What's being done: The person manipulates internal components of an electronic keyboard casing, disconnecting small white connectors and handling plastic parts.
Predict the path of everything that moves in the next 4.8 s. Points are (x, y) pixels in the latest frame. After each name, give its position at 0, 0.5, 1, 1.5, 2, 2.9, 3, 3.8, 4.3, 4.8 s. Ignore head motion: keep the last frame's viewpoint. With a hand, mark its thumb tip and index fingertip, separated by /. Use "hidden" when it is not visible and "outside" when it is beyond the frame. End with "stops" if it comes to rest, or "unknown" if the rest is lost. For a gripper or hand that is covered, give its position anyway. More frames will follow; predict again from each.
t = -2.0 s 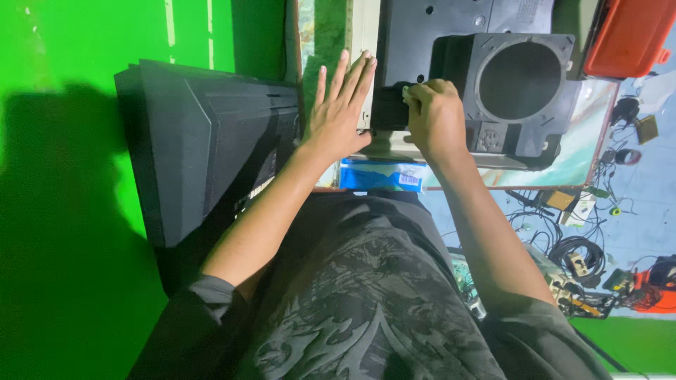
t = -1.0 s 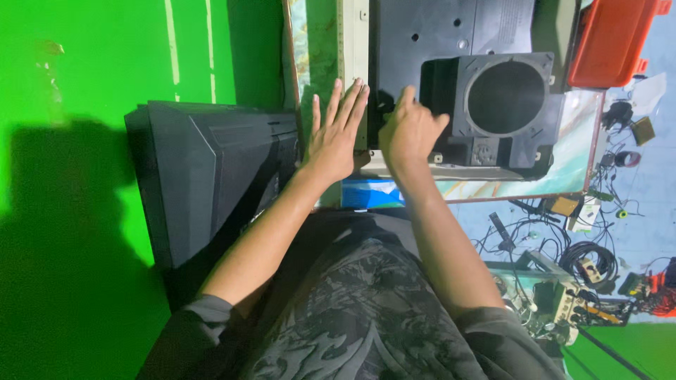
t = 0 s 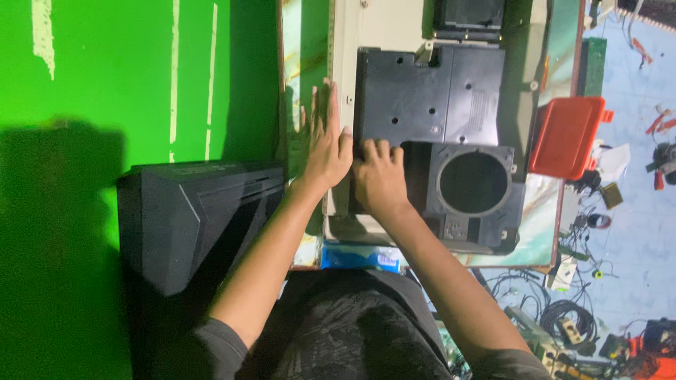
small crumpled white wipe: hidden hidden hidden hidden hidden hidden (387, 48) (441, 74) (465, 60) (430, 142)
left hand: (347, 130)/(332, 84) (353, 108)/(345, 73) (355, 101)/(343, 65) (354, 33)/(348, 2) (350, 28)/outside (353, 30)/outside (354, 32)/outside (361, 31)/outside (363, 33)/outside (381, 76)/(374, 44)
right hand: (360, 174)/(359, 164) (358, 149)/(354, 128) (355, 135)/(354, 118) (356, 96)/(357, 76) (356, 42)/(361, 40) (383, 47)/(387, 47) (393, 52)/(393, 50) (439, 76)/(440, 78) (465, 66)/(467, 68) (431, 148)/(441, 137)

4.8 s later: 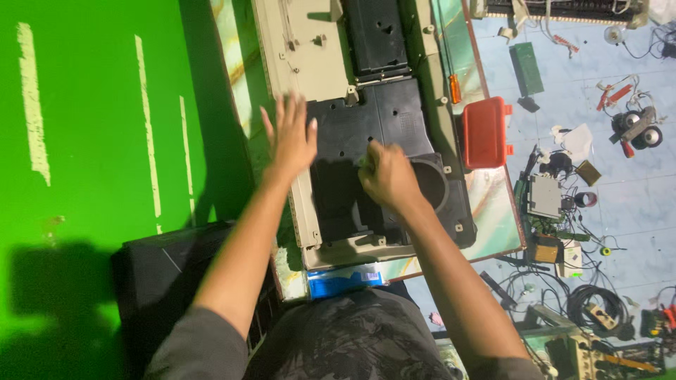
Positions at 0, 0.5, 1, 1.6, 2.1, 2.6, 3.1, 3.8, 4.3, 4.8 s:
small crumpled white wipe: (365, 164) (371, 228) (422, 258) (446, 208) (431, 156) (393, 171) (362, 189) (386, 207) (406, 221) (380, 236)
left hand: (316, 121)/(305, 99) (371, 235)/(370, 226) (418, 260)/(419, 253) (417, 241)/(405, 230) (409, 220)/(381, 196) (403, 226)/(378, 203) (362, 253)/(359, 243) (349, 265)/(343, 245) (358, 255)/(355, 236) (357, 249)/(359, 228)
right hand: (367, 168)/(373, 158) (385, 236)/(379, 225) (432, 264)/(431, 255) (453, 215)/(447, 204) (438, 168)/(425, 157) (406, 179)/(394, 172) (370, 212)/(372, 209) (363, 212)/(364, 201) (414, 234)/(408, 230) (389, 242)/(383, 236)

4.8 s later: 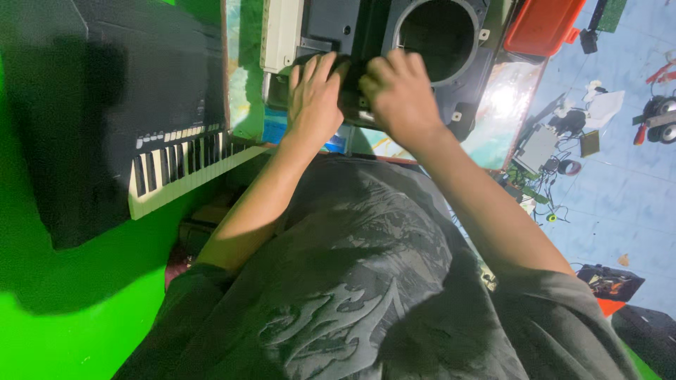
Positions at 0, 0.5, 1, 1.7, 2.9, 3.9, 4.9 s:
small crumpled white wipe: (365, 81) hidden hidden hidden outside outside (542, 46)
left hand: (332, 93)/(345, 66) (319, 86)/(331, 66) (316, 89)/(331, 63) (334, 68)/(334, 48) outside outside outside
right hand: (373, 94)/(369, 83) (355, 88)/(360, 80) (352, 78)/(352, 69) (350, 7)/outside outside outside (550, 50)/(549, 44)

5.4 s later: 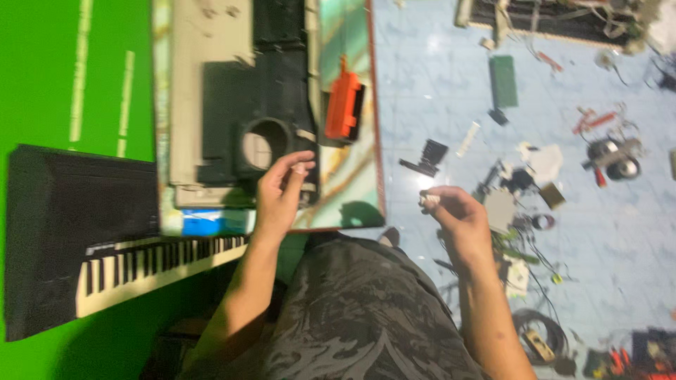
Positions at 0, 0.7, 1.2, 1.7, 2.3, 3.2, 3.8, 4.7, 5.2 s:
small crumpled white wipe: (429, 201) (596, 189) (618, 50) outside outside outside hidden hidden hidden
left hand: (302, 166)/(310, 157) (506, 169)/(504, 165) (541, 34)/(543, 30) outside outside outside outside outside outside
right hand: (428, 204)/(430, 193) (596, 188)/(592, 176) (620, 49)/(616, 47) outside outside outside outside outside outside

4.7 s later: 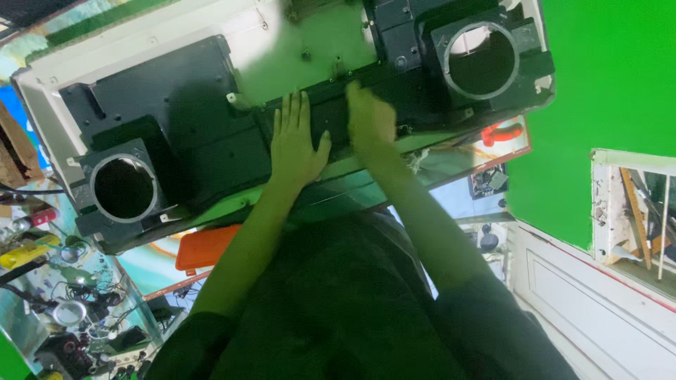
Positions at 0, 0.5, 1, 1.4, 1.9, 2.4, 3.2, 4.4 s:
small crumpled white wipe: hidden hidden (393, 110) (391, 113) (336, 102) (367, 85) (432, 48) (412, 59)
left hand: (327, 136)/(301, 92) (325, 138)/(300, 95) (312, 127)/(299, 95) (263, 133)/(260, 111) (240, 148)/(221, 118) (250, 136)/(235, 109) (329, 136)/(311, 108) (369, 119)/(350, 83)
right hand: (362, 95)/(359, 101) (379, 129)/(379, 121) (398, 118)/(397, 114) (394, 117)/(392, 114) (337, 111)/(333, 106) (308, 158)/(305, 153) (448, 55)/(443, 43) (417, 45)/(416, 33)

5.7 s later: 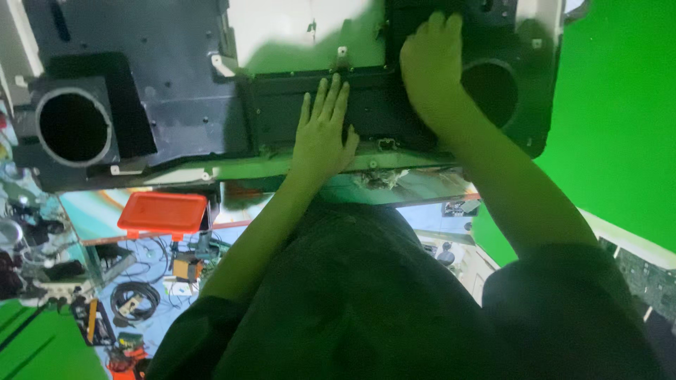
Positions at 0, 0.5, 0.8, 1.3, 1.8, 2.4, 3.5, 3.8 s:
small crumpled white wipe: hidden hidden (454, 24) (486, 29) outside outside (232, 280) (212, 308)
left hand: (351, 131)/(342, 83) (397, 96)/(403, 47) (429, 43)/outside (461, 24)/outside (465, 24)/outside (440, 31)/(464, 7) (225, 269)/(252, 260) (200, 297)/(232, 291)
right hand: (423, 69)/(425, 49) (417, 55)/(426, 40) (465, 20)/(473, 16) (509, 31)/(511, 13) outside outside (237, 296)/(230, 289) (212, 330)/(198, 318)

